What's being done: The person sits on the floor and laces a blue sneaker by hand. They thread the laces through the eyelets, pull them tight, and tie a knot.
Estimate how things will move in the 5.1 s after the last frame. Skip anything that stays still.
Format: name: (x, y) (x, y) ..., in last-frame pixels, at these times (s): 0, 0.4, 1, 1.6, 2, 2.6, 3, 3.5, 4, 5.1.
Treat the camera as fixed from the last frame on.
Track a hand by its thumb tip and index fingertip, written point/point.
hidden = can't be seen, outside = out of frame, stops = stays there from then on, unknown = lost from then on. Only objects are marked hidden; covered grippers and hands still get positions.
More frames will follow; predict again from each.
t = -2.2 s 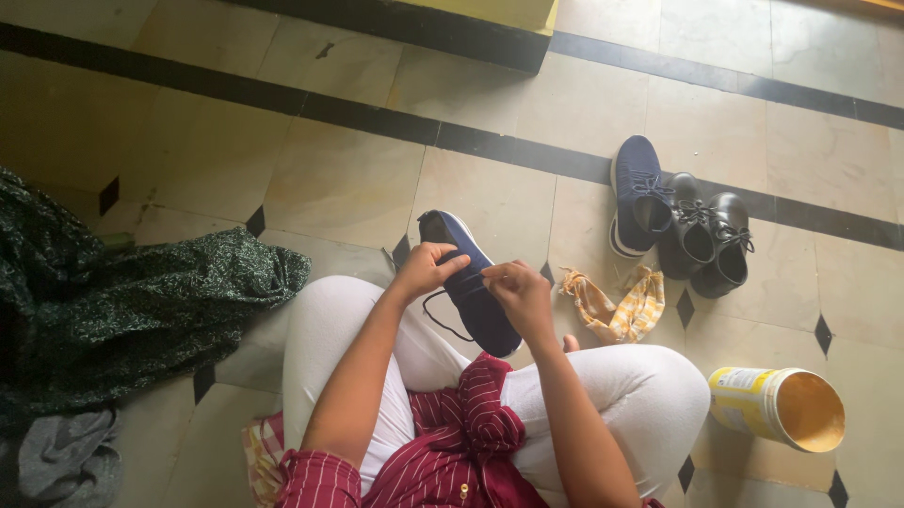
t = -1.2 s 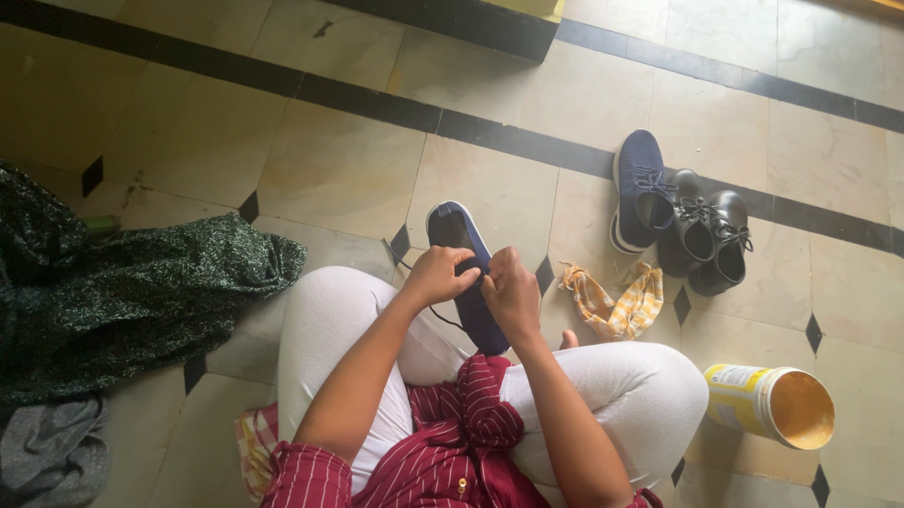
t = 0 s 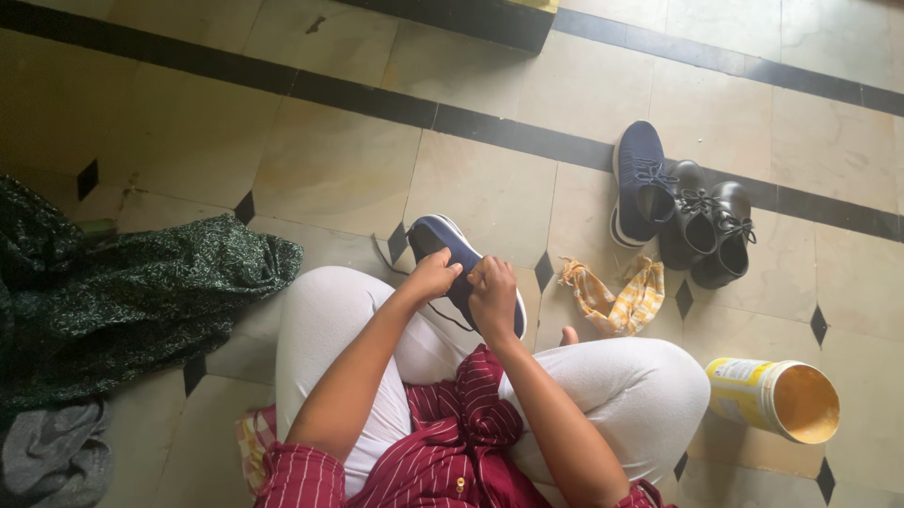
navy blue sneaker: (465, 278) (463, 271) (455, 260) (448, 258) (458, 253) (458, 247) (454, 253) (462, 257) (452, 265) (459, 283)
dark blue shoelace: (445, 309) (446, 305) (446, 298) (435, 293) (442, 285) (444, 281) (444, 292) (449, 287) (438, 300) (437, 305)
left hand: (461, 265)/(455, 268) (460, 259)/(451, 256) (456, 254)/(450, 255) (449, 251)/(435, 260) (459, 252)/(450, 259) (462, 254)/(450, 259) (461, 246)/(440, 256) (458, 254)/(460, 255) (456, 253)/(455, 263) (454, 251)/(453, 266)
right hand: (477, 274)/(479, 277) (476, 278)/(479, 282) (472, 278)/(471, 277) (469, 275)/(469, 276) (470, 268)/(484, 277) (473, 264)/(487, 274) (469, 264)/(477, 260) (472, 266)/(484, 270) (463, 268)/(465, 260) (465, 271)/(470, 267)

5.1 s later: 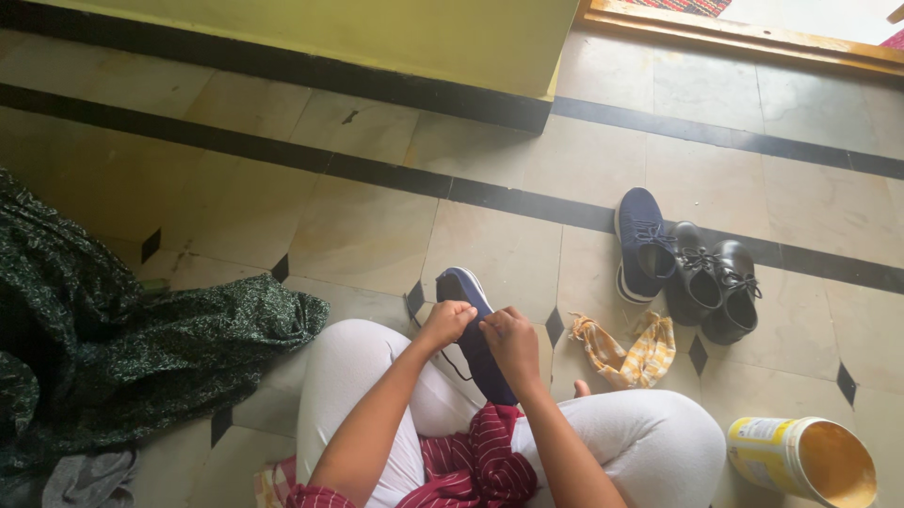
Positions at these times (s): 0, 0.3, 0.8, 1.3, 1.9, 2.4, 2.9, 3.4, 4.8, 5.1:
navy blue sneaker: (477, 337) (477, 337) (487, 345) (486, 341) (486, 342) (489, 347) stops
dark blue shoelace: (456, 357) (456, 356) (459, 354) (471, 337) (484, 329) (487, 325) (512, 326) (515, 328) (493, 337) (491, 329)
left hand: (473, 309)/(472, 323) (477, 315)/(471, 327) (482, 321)/(473, 336) (478, 320)/(472, 330) (476, 318)/(467, 329) (486, 321)/(479, 326) (468, 326)/(464, 321) (455, 326)/(446, 322) (481, 330)/(472, 313) (477, 321)/(470, 319)
right hand: (482, 324)/(487, 321) (483, 324)/(490, 329) (494, 305)/(498, 304) (495, 313)/(492, 307) (490, 327)/(501, 308) (499, 319)/(501, 315) (544, 322)/(545, 321) (624, 327)/(628, 319) (506, 339)/(515, 330) (505, 326)/(510, 324)

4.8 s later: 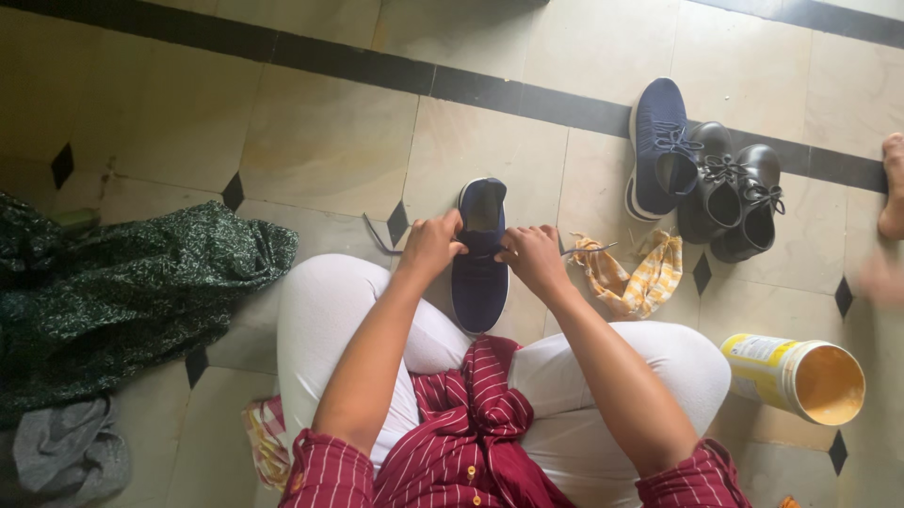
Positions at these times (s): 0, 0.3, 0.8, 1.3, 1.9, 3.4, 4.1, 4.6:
dark blue shoelace: (482, 255) (479, 247) (479, 240) (480, 240) (485, 242) (488, 231) (486, 245) (485, 244)
left hand: (467, 248)/(457, 228) (464, 239)/(455, 236) (457, 231)/(448, 232) (452, 234)/(445, 234) (439, 241)/(432, 238) (316, 176)/(305, 175) (463, 246)/(462, 228) (469, 239)/(461, 229)
right hand: (496, 258)/(506, 247) (496, 244)/(501, 241) (504, 236)/(506, 238) (512, 236)/(512, 238) (531, 247)/(527, 247) (674, 181)/(647, 186) (507, 246)/(508, 242) (499, 245)/(505, 230)

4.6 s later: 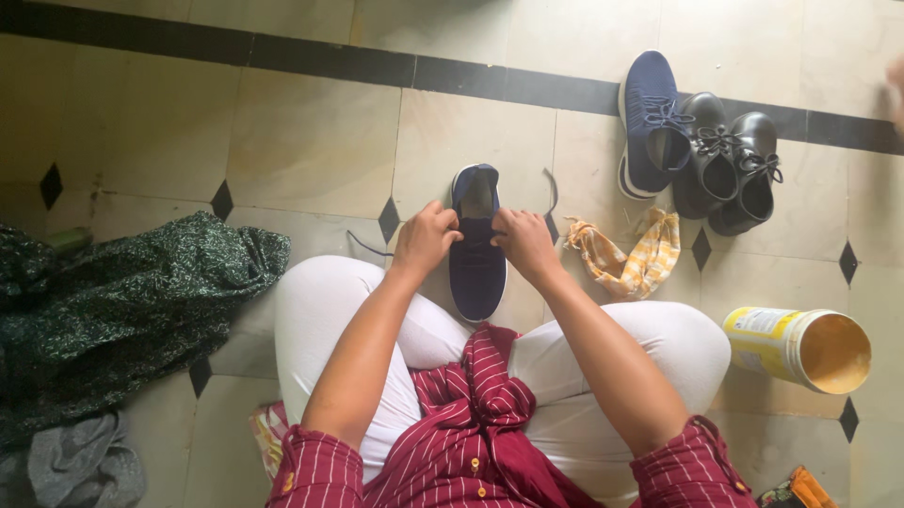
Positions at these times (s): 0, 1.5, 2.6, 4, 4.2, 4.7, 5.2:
navy blue sneaker: (477, 246) (472, 246) (464, 249) (460, 244) (461, 246) (460, 247) (462, 255)
left hand: (461, 235)/(452, 226) (470, 234)/(449, 195) (466, 228)/(442, 191) (445, 207)/(442, 179) (444, 208)/(443, 183) (448, 210)/(444, 202) (436, 211)/(429, 204)
right hand: (492, 239)/(497, 225) (494, 236)/(491, 212) (488, 246)/(480, 197) (499, 236)/(480, 184) (489, 224)/(479, 189) (492, 219)/(483, 214) (510, 217)/(508, 211)

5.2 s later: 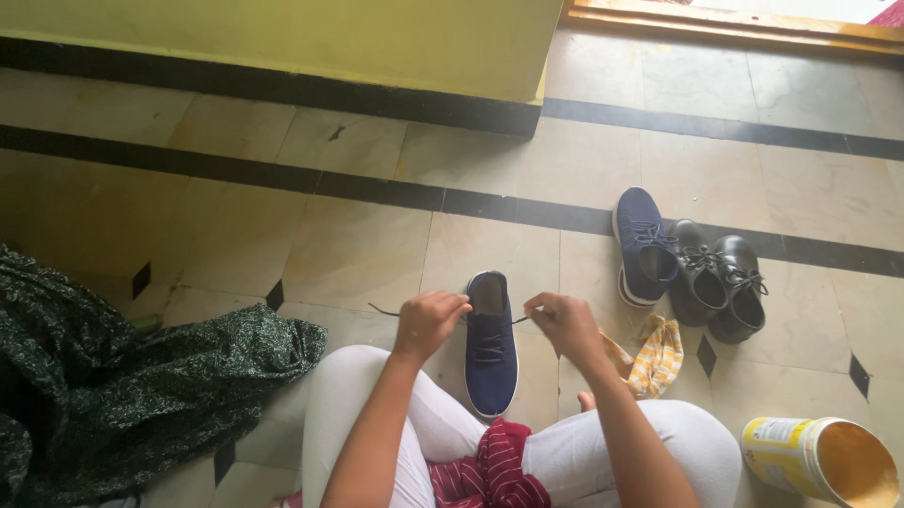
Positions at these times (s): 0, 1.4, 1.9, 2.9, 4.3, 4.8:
left hand: (468, 307)/(463, 302) (485, 330)/(468, 288) (481, 334)/(466, 296) (479, 347)/(465, 299) (475, 349)/(464, 316) (480, 345)/(467, 323)
right hand: (532, 314)/(530, 310) (494, 366)/(493, 317) (494, 345)/(507, 301) (490, 345)/(503, 314) (493, 354)/(505, 315) (493, 353)/(508, 318)

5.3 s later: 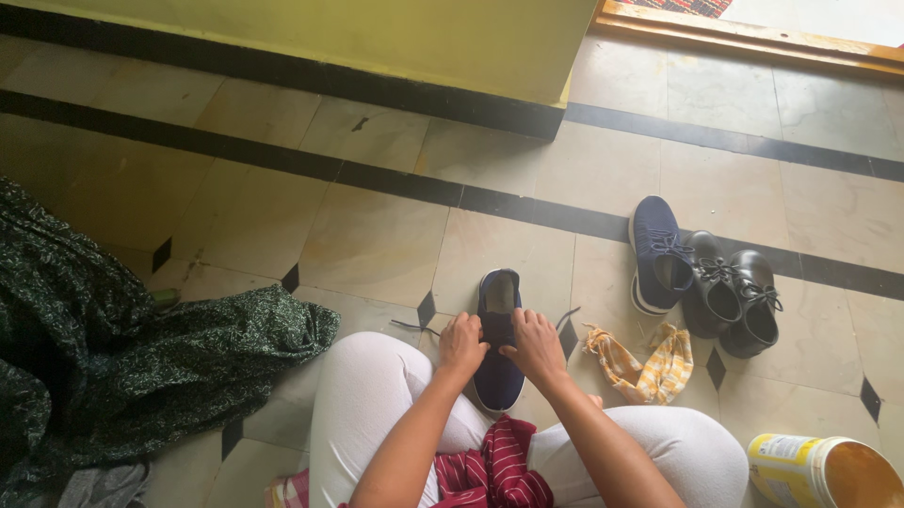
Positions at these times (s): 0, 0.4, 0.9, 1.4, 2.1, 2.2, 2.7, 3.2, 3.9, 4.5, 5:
left hand: (488, 346)/(479, 332) (490, 348)/(479, 331) (486, 346)/(483, 337) (486, 346)/(486, 344) (489, 349)/(490, 346) (492, 355)/(489, 346) (493, 346)/(484, 339) (491, 347)/(487, 344) (493, 344)/(485, 341) (489, 346)/(480, 346) (487, 346)/(479, 346)
right hand: (502, 351)/(515, 321) (503, 350)/(505, 336) (507, 348)/(505, 344) (512, 355)/(511, 351) (511, 356)/(512, 353) (515, 352)/(514, 350) (520, 356)/(517, 352) (511, 362)/(514, 362) (520, 345)/(524, 340) (538, 348)/(535, 346) (541, 347)/(537, 345)

